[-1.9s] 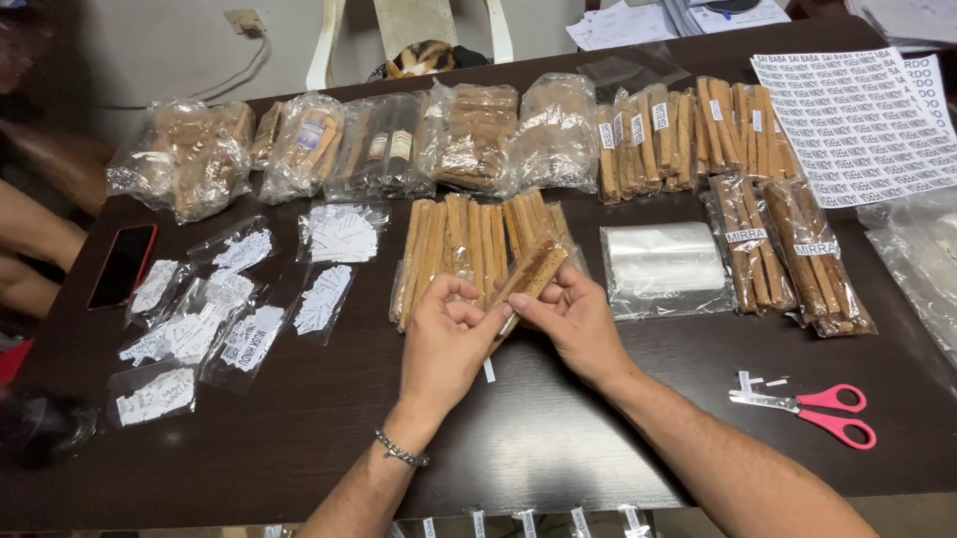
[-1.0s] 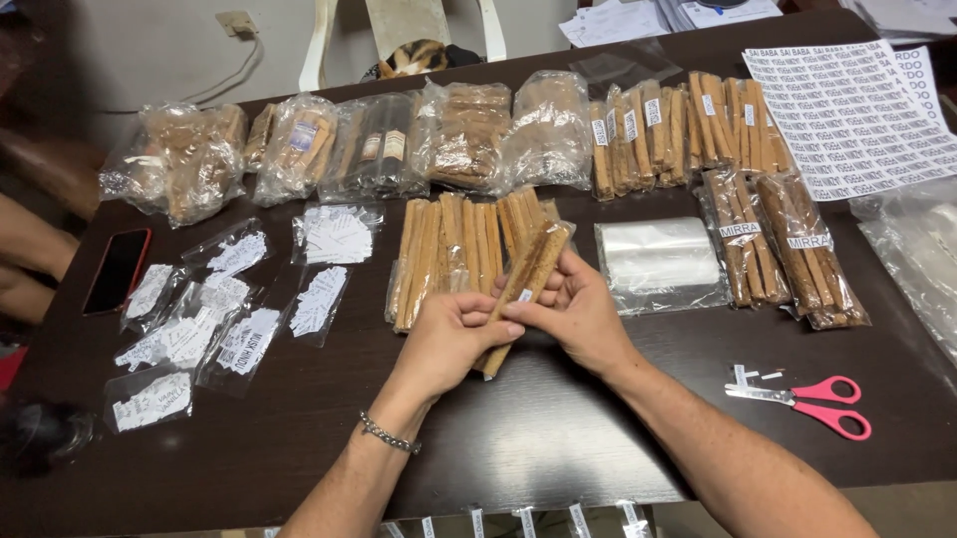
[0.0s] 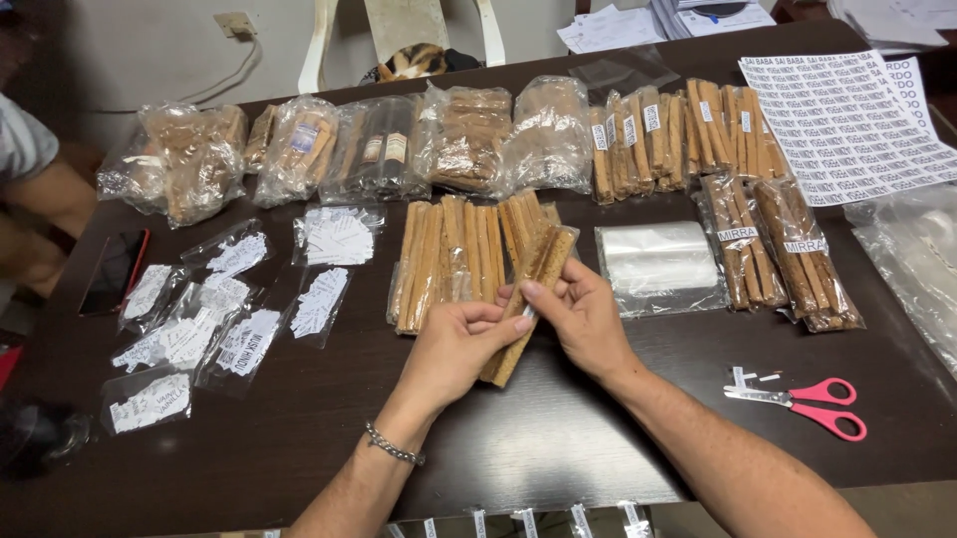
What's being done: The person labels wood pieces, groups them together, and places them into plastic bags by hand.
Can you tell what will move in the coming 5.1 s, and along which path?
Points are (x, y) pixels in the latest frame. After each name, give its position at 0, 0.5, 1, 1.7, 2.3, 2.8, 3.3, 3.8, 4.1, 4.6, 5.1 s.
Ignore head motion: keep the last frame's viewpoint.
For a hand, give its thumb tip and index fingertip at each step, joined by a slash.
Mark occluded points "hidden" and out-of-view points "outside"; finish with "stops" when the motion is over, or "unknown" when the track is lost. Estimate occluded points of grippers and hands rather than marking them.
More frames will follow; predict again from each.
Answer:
labelled packet of wood sticks: (529, 305) (525, 310) (500, 351) (469, 402) (502, 414) (648, 316) (668, 255) stops
stack of small clear plastic bags: (658, 266) (658, 266) (657, 275) (896, 184) (906, 300) (889, 300) stops
pink-handled scissors: (797, 402) (797, 402) (797, 402) (797, 402) (797, 402) (797, 402) (797, 402) (818, 406) (827, 408) (870, 430) (852, 436)
small taped label scrap: (739, 377) (739, 377) (739, 377) (739, 377) (739, 377) (739, 377) (739, 377) (744, 370) (727, 353) (741, 367) (727, 371)
left hand: (531, 328)/(523, 322) (537, 333)/(526, 329) (507, 375)/(509, 386) (475, 430)/(482, 427) (508, 440)/(510, 443) (663, 331)/(629, 292) (716, 360)/(701, 337) (719, 355)/(742, 337) (716, 343)/(726, 334) (736, 355)/(737, 356) (695, 356)/(725, 368)
right hand: (521, 285)/(521, 271) (521, 262)/(518, 310) (691, 270)/(646, 217) (931, 216)/outside (920, 289)/outside (785, 405)/(794, 364) (841, 417)/(823, 387) (860, 431)/(836, 374) (871, 442)/(850, 382) (911, 428)/(888, 396) (856, 479)/(873, 411)

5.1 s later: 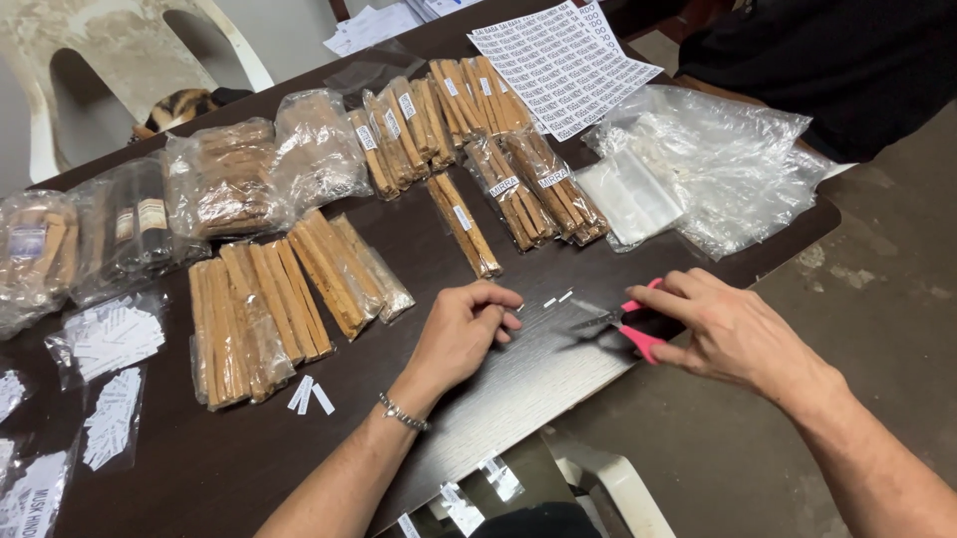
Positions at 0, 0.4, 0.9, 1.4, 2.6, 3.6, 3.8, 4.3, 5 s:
pink-handled scissors: (618, 320) (578, 319) (551, 328) (664, 282) (663, 270) stops
small taped label scrap: (517, 309) (533, 333) (521, 332) (463, 307) (510, 301) (538, 350) (555, 346) (568, 352) (556, 301)
left hand: (494, 307)/(522, 306) (546, 338)/(540, 333) (520, 319)/(521, 329) (456, 301)/(468, 294) (503, 298)/(514, 292) (514, 384)/(545, 339) (506, 375)/(527, 318) (560, 358)/(568, 347) (548, 307)/(542, 282)
right hand: (641, 350)/(634, 292) (600, 346)/(586, 289) (584, 359)/(561, 302) (679, 309)/(689, 284) (583, 322)/(579, 319) (557, 349)/(563, 346) (561, 349)/(573, 343) (575, 360)/(573, 323) (592, 309)/(588, 275)

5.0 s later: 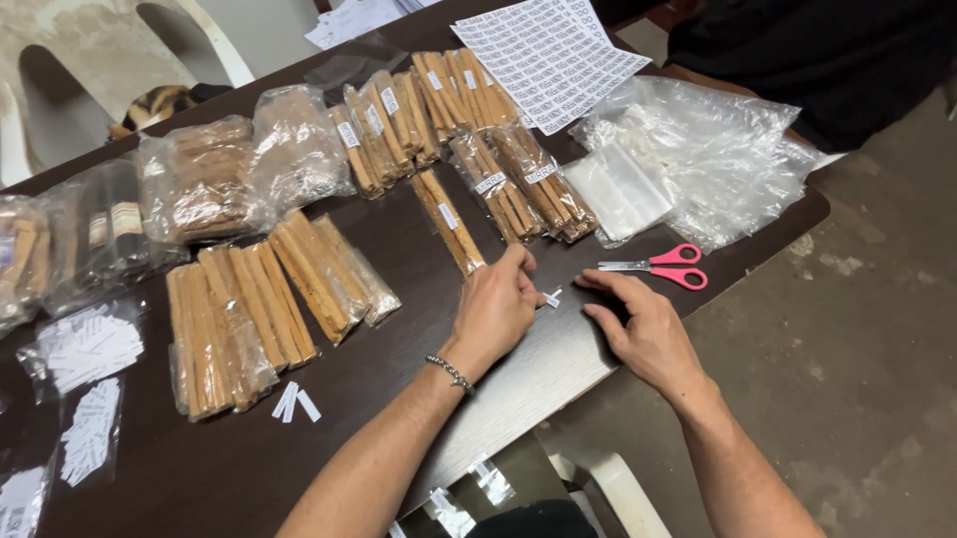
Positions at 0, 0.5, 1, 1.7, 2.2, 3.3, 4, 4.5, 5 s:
few loose white paper labels: (295, 402) (295, 402) (295, 402) (295, 402) (295, 402) (323, 413) (320, 413) (330, 421) (533, 398)
left hand: (541, 305)/(534, 279) (553, 281)/(539, 254) (454, 371)/(438, 366) outside outside (259, 436)/(299, 391) (251, 455)/(305, 401) (359, 486)/(333, 423) (529, 418)/(538, 407)
right hand: (586, 306)/(581, 272) (567, 323)/(561, 301) (613, 297)/(601, 276) (568, 354)/(587, 396) (560, 341)/(571, 393) (479, 395)/(496, 430) (466, 394)/(480, 422) (445, 417)/(447, 407) (628, 372)/(622, 378)

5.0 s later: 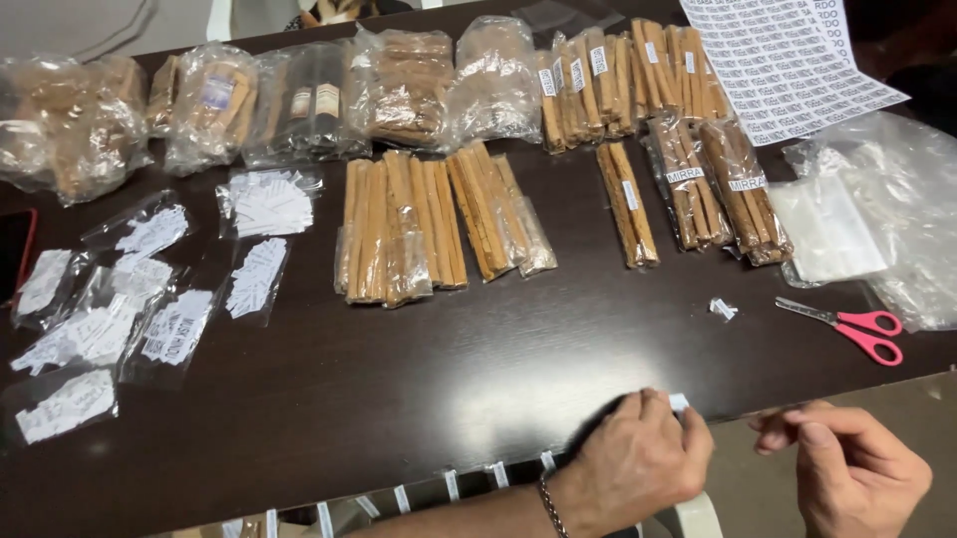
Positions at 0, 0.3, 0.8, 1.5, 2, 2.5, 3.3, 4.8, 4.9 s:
few loose white paper labels: (677, 402) (609, 425) (463, 475) (251, 502) (73, 433) (161, 347) hidden (219, 357) (243, 356)
small clear bag of paper labels: (256, 278) (256, 278) (256, 278) (279, 278) (215, 287) (234, 330) (239, 342) (233, 347) (255, 348)
left hand: (671, 420)/(686, 412) (688, 442)/(697, 454) (489, 447)/(485, 442) (244, 512)/(211, 515) (52, 457)/(24, 432) (165, 340)/(166, 336) (161, 366)/(165, 370) (175, 386)/(118, 294) (224, 355)/(222, 349)
right hand: (805, 416)/(790, 420) (823, 420)/(808, 415) (641, 353)/(632, 349) (240, 230)/(203, 242) (207, 236)/(215, 249) (201, 279)/(219, 272) (252, 330)/(264, 317) (248, 362)/(255, 360) (248, 359)/(256, 357)

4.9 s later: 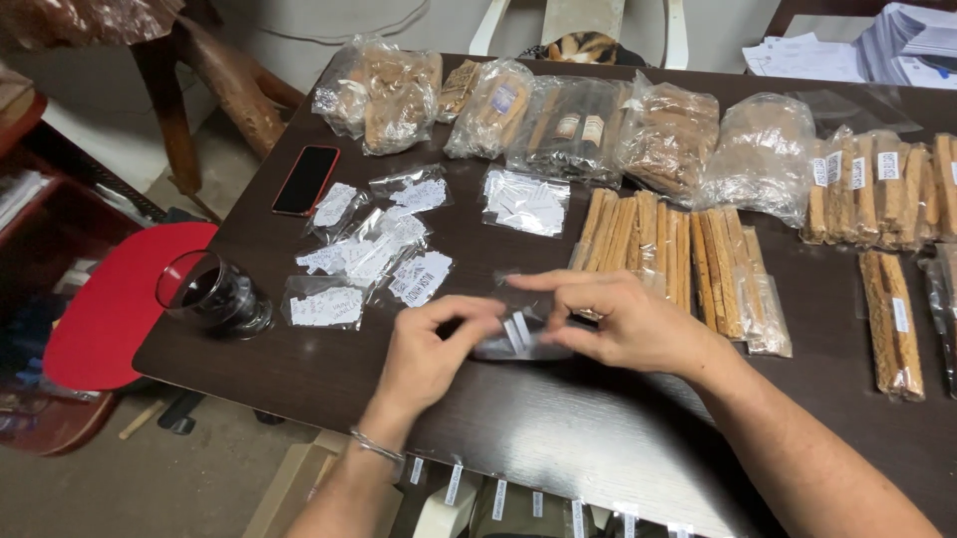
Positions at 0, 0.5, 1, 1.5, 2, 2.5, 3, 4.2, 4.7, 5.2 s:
small clear bag of paper labels: (516, 327) (510, 302) (521, 309) (536, 327) (547, 314) (546, 312) (540, 317) (527, 317) (480, 266) (489, 276)
left hand: (499, 324)/(497, 319) (477, 279)/(480, 286) (502, 300)/(503, 299) (491, 306)/(501, 303) (542, 323)/(515, 250) (530, 313)/(536, 252) (524, 305)/(518, 268) (500, 329)/(498, 308) (513, 324)/(508, 298) (462, 378)/(455, 358)
right hand: (543, 339)/(551, 340) (558, 294)/(568, 289) (550, 300)/(559, 297) (574, 295)/(562, 293) (577, 307)/(558, 312) (534, 331)/(545, 261) (530, 326)/(535, 277) (601, 380)/(585, 287) unknown

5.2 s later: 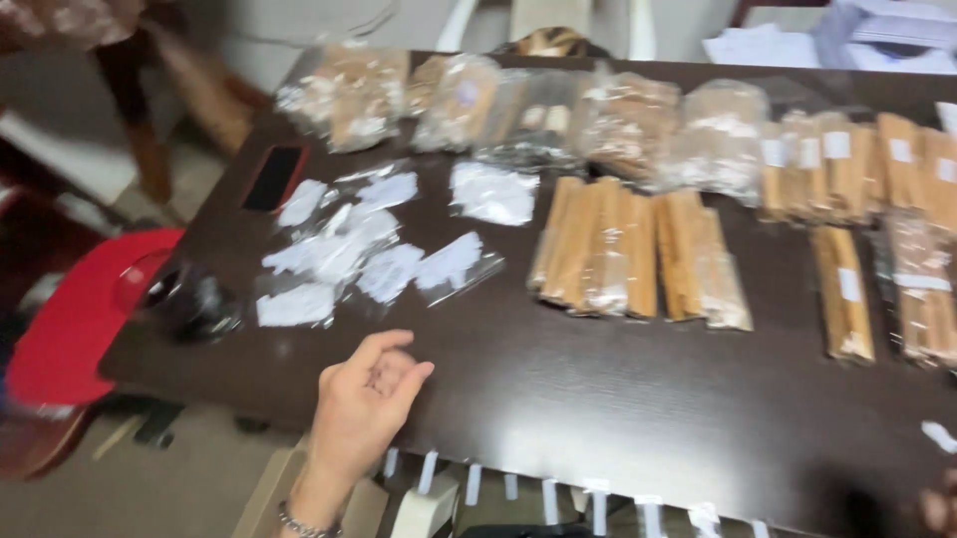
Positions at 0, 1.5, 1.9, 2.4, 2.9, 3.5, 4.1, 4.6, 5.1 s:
clear packet of wood sticks: (677, 254) (714, 363) (674, 363) (619, 341) (538, 349) (533, 358) (523, 333) (527, 342) (531, 345)
white label on clear tape: (390, 460) (390, 460) (390, 460) (390, 460) (390, 460) (402, 457) (541, 357) (527, 348) (528, 361)
left hand: (426, 367)/(419, 348) (730, 373)/(720, 350) (674, 341)/(652, 318) (341, 432)/(331, 429) (384, 495)/(403, 488) (393, 483)/(405, 487) (541, 398)/(548, 384) (534, 384)/(537, 363) (534, 389)/(541, 373)
right hand: outside/(952, 527) (745, 426)/(782, 337) (688, 344)/(685, 341) (619, 319)/(602, 311) (532, 341)/(518, 333) (532, 349)/(513, 337) (556, 313)/(514, 319) (543, 324)/(522, 325) (531, 340)/(517, 325)

